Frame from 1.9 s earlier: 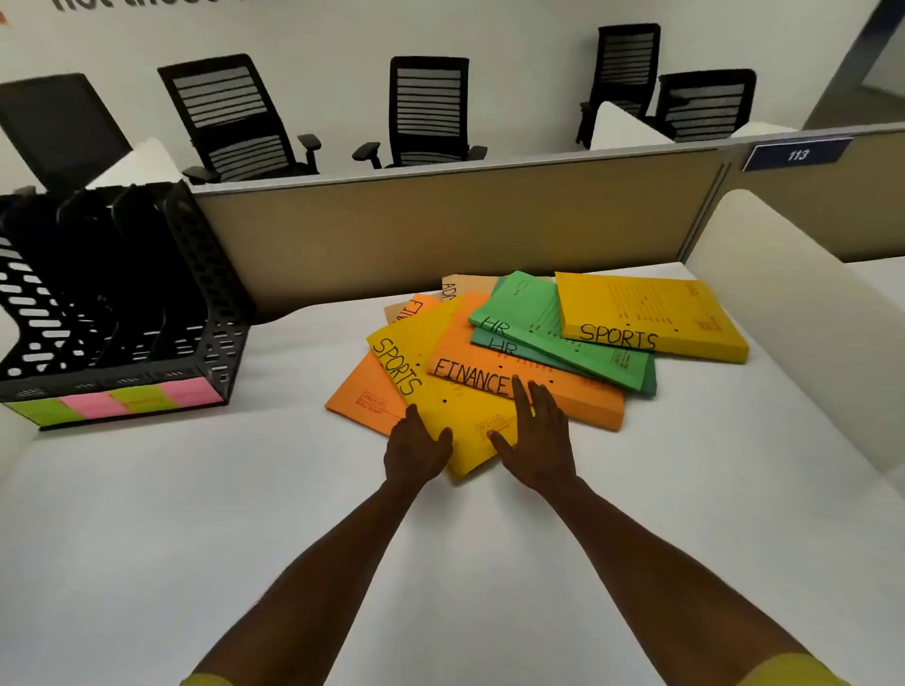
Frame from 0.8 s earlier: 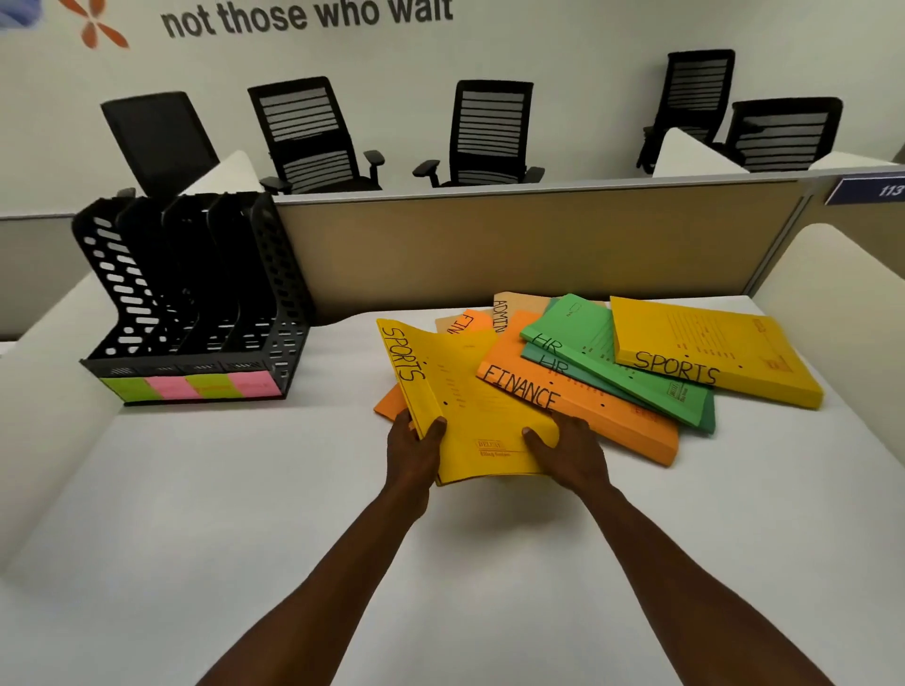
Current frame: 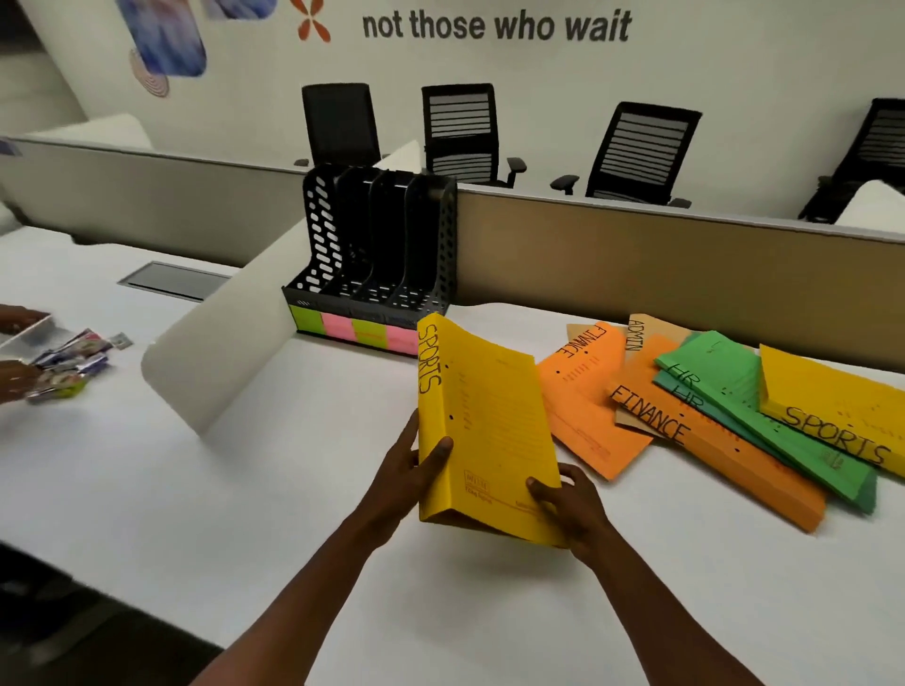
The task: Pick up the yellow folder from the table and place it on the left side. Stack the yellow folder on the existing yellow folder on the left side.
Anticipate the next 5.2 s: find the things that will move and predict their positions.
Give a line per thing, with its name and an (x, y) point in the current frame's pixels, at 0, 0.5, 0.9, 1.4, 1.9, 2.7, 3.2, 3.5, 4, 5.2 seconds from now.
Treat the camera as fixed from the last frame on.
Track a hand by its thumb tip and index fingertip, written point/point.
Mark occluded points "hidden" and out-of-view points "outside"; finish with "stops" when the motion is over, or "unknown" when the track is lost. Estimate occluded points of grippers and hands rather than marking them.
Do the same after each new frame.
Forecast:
yellow SPORTS folder: (488, 431) (388, 443) (345, 447) (335, 451) (337, 453) (279, 440) stops
yellow SPORTS folder with red printed lines: (841, 407) (841, 407) (841, 407) (841, 407) (841, 407) (841, 407) (841, 407) (841, 407) (841, 407) (882, 431)
left hand: (447, 444)/(427, 406) (279, 461)/(286, 442) (209, 449)/(216, 429) (199, 467)/(187, 434) (198, 477)/(197, 435) (287, 464)/(285, 418) (427, 452)/(428, 404) (517, 441)/(519, 393) (665, 437)/(669, 392) (731, 421)/(726, 382)
right hand: (524, 482)/(542, 469) (387, 487)/(414, 468) (317, 496)/(335, 470) (271, 507)/(290, 493) (242, 509)/(291, 475) (307, 479)/(349, 434) (443, 463)/(486, 421) (540, 455)/(584, 416) (684, 450)/(733, 418) (776, 420)/(802, 416)

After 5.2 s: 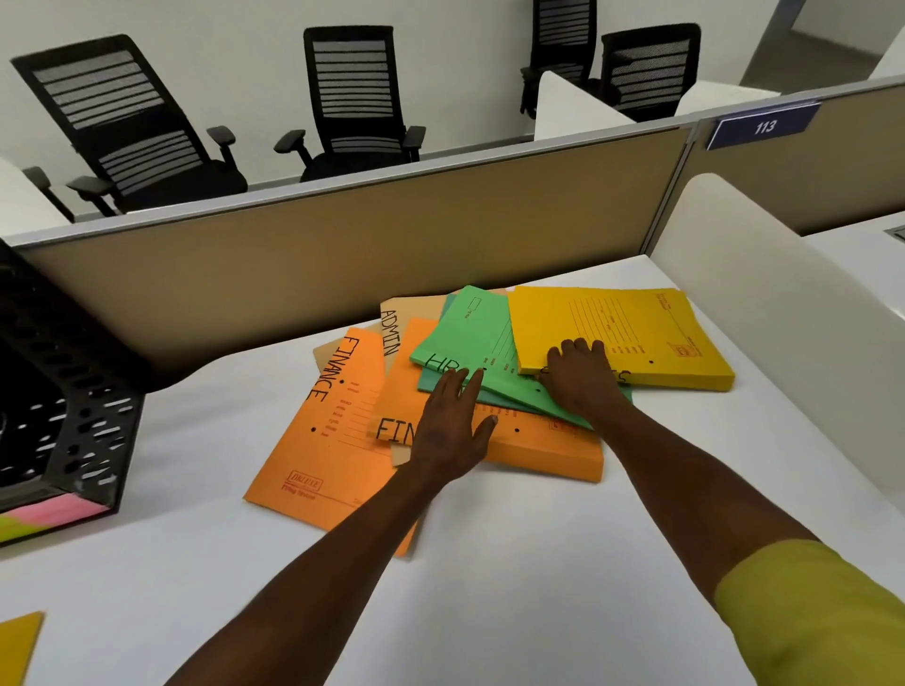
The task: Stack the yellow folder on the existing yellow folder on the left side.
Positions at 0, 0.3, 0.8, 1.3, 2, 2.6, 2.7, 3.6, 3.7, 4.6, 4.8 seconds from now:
yellow SPORTS folder with red printed lines: (619, 334) (596, 396) (540, 433) (468, 480) (254, 587) outside outside outside outside outside outside
left hand: (493, 416)/(476, 370) (476, 422)/(461, 407) (479, 479)/(467, 456) (396, 510)/(395, 480) (89, 660)/(100, 623) outside outside outside outside outside outside
right hand: (538, 376)/(557, 357) (488, 408)/(520, 402) (409, 432)/(446, 429) (501, 438)/(540, 432) (289, 588)/(303, 573) outside outside outside outside outside outside

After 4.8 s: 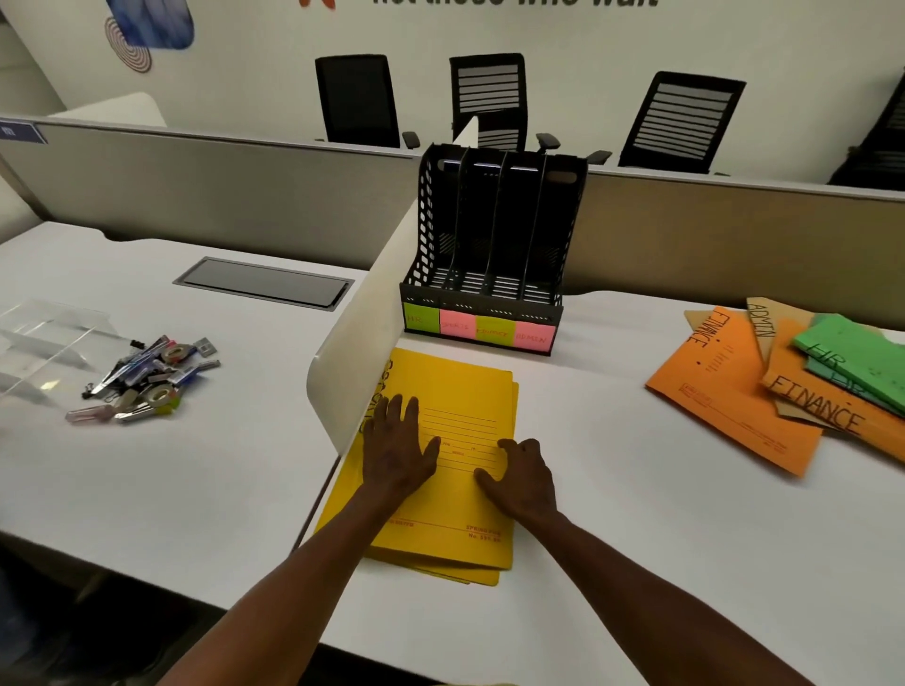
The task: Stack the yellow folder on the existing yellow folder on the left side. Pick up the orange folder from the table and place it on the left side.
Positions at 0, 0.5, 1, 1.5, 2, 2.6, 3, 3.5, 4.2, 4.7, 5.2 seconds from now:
yellow SPORTS folder with red printed lines: (441, 455) (423, 448) stops
orange FINANCE folder: (728, 389) (728, 389) (728, 389) (728, 389) (728, 389) (749, 385) (745, 390) (727, 395) (627, 467) (621, 500) (617, 495)
left hand: (439, 437)/(413, 398) (531, 431)/(505, 387) (656, 436)/(639, 379) (747, 445)/(731, 385) (784, 440)/(762, 387) (721, 387)/(668, 366) (723, 395)/(664, 390) (692, 413)/(654, 400) (583, 504)/(550, 496) (577, 519)/(539, 476) (560, 493)/(538, 470)
right hand: (475, 468)/(504, 440) (554, 453)/(589, 407) (676, 447)/(727, 402) (789, 454)/(849, 414) (834, 456)/(891, 416) (826, 430)/(823, 448) (815, 438)/(815, 447) (776, 447)/(792, 456) (688, 499)/(701, 487) (696, 524)/(708, 520) (679, 521)/(710, 512)

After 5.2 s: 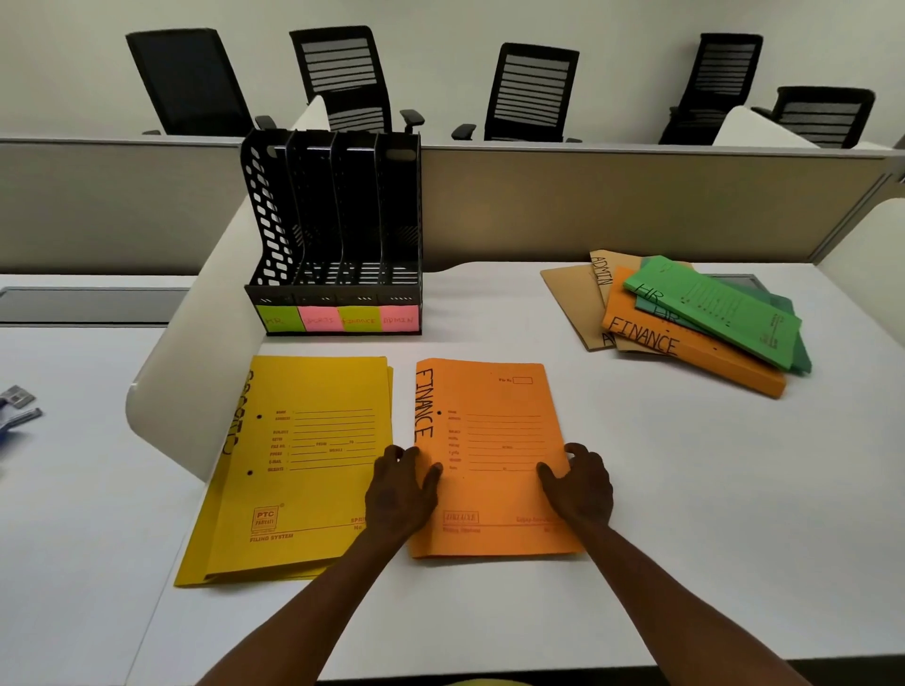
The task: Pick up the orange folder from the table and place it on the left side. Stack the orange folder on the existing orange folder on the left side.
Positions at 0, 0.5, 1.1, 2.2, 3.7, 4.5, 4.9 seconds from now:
orange FINANCE folder with PTC logo: (686, 345) (686, 345) (686, 345) (686, 345) (679, 340) (647, 355) (574, 376)
left hand: (433, 465)/(414, 448) (394, 485)/(383, 453) (447, 482)/(424, 448) (524, 462)/(510, 424) (666, 382)/(645, 354) (623, 347)/(612, 341) (544, 363)/(526, 348)
right hand: (540, 463)/(567, 448) (534, 467)/(566, 447) (530, 470)/(561, 449) (574, 459)/(605, 418) (719, 371)/(709, 349) (619, 379)/(630, 350) (615, 355)/(641, 337)

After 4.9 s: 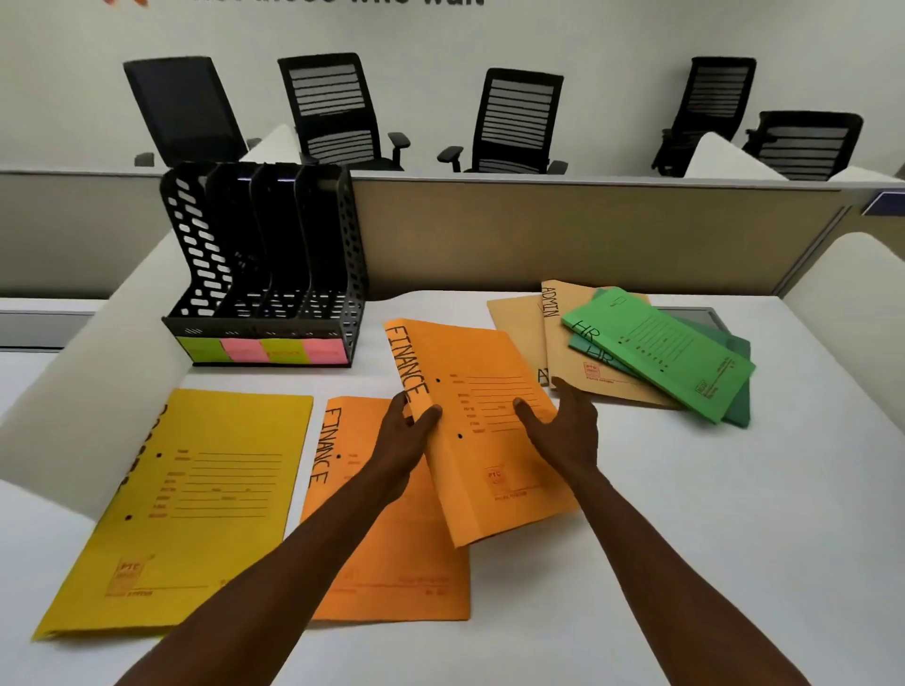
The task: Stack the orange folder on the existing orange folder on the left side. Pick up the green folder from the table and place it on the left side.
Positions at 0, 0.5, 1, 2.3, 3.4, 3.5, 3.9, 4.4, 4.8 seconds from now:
orange FINANCE folder with PTC logo: (481, 421) (409, 471) (401, 499) (376, 501) (369, 493) stops
left hand: (437, 409)/(426, 392) (355, 452)/(329, 439) (358, 502)/(328, 464) (341, 505)/(293, 472) (504, 450)/(478, 397) (520, 439)/(493, 388) (565, 419)/(535, 377) (598, 414)/(566, 376) (595, 410)/(563, 378)
right hand: (518, 402)/(553, 381) (467, 461)/(484, 466) (449, 493)/(484, 486) (414, 511)/(446, 499) (539, 458)/(578, 414) (556, 450)/(594, 408) (609, 427)/(642, 389) (670, 403)/(685, 365) (678, 416)/(678, 397)

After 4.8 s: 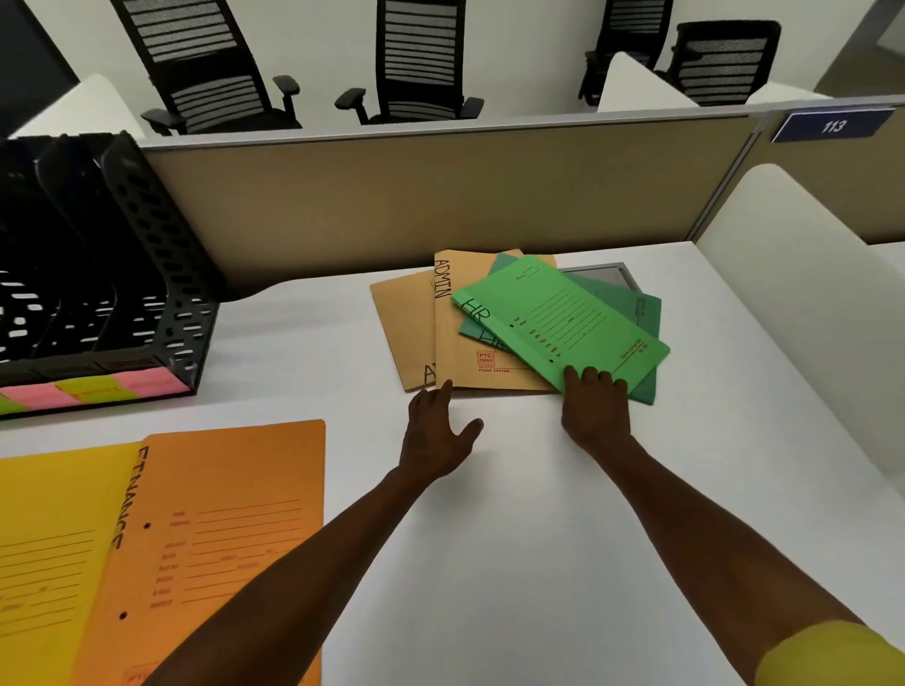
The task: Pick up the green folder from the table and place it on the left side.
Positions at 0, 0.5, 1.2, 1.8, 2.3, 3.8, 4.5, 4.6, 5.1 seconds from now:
light green HR folder: (559, 325) (487, 392) (450, 486) (435, 543) (419, 555) stops
dark green HR folder: (622, 314) (622, 314) (622, 314) (622, 314) (622, 314) (622, 314) (622, 314) (692, 353) (755, 348)
left hand: (477, 417)/(444, 379) (447, 423)/(434, 402) (389, 502)/(366, 467) (366, 559)/(336, 516) (349, 588)/(326, 533) (407, 531)/(391, 481) (520, 451)/(503, 412) (532, 447)/(515, 409) (550, 420)/(529, 404)
right hand: (578, 405)/(578, 380) (446, 485)/(471, 463) (497, 472)/(526, 454) (478, 550)/(520, 521) (465, 563)/(512, 531) (483, 519)/(510, 477) (591, 406)/(607, 361) (602, 400)/(610, 356) (600, 415)/(596, 397)

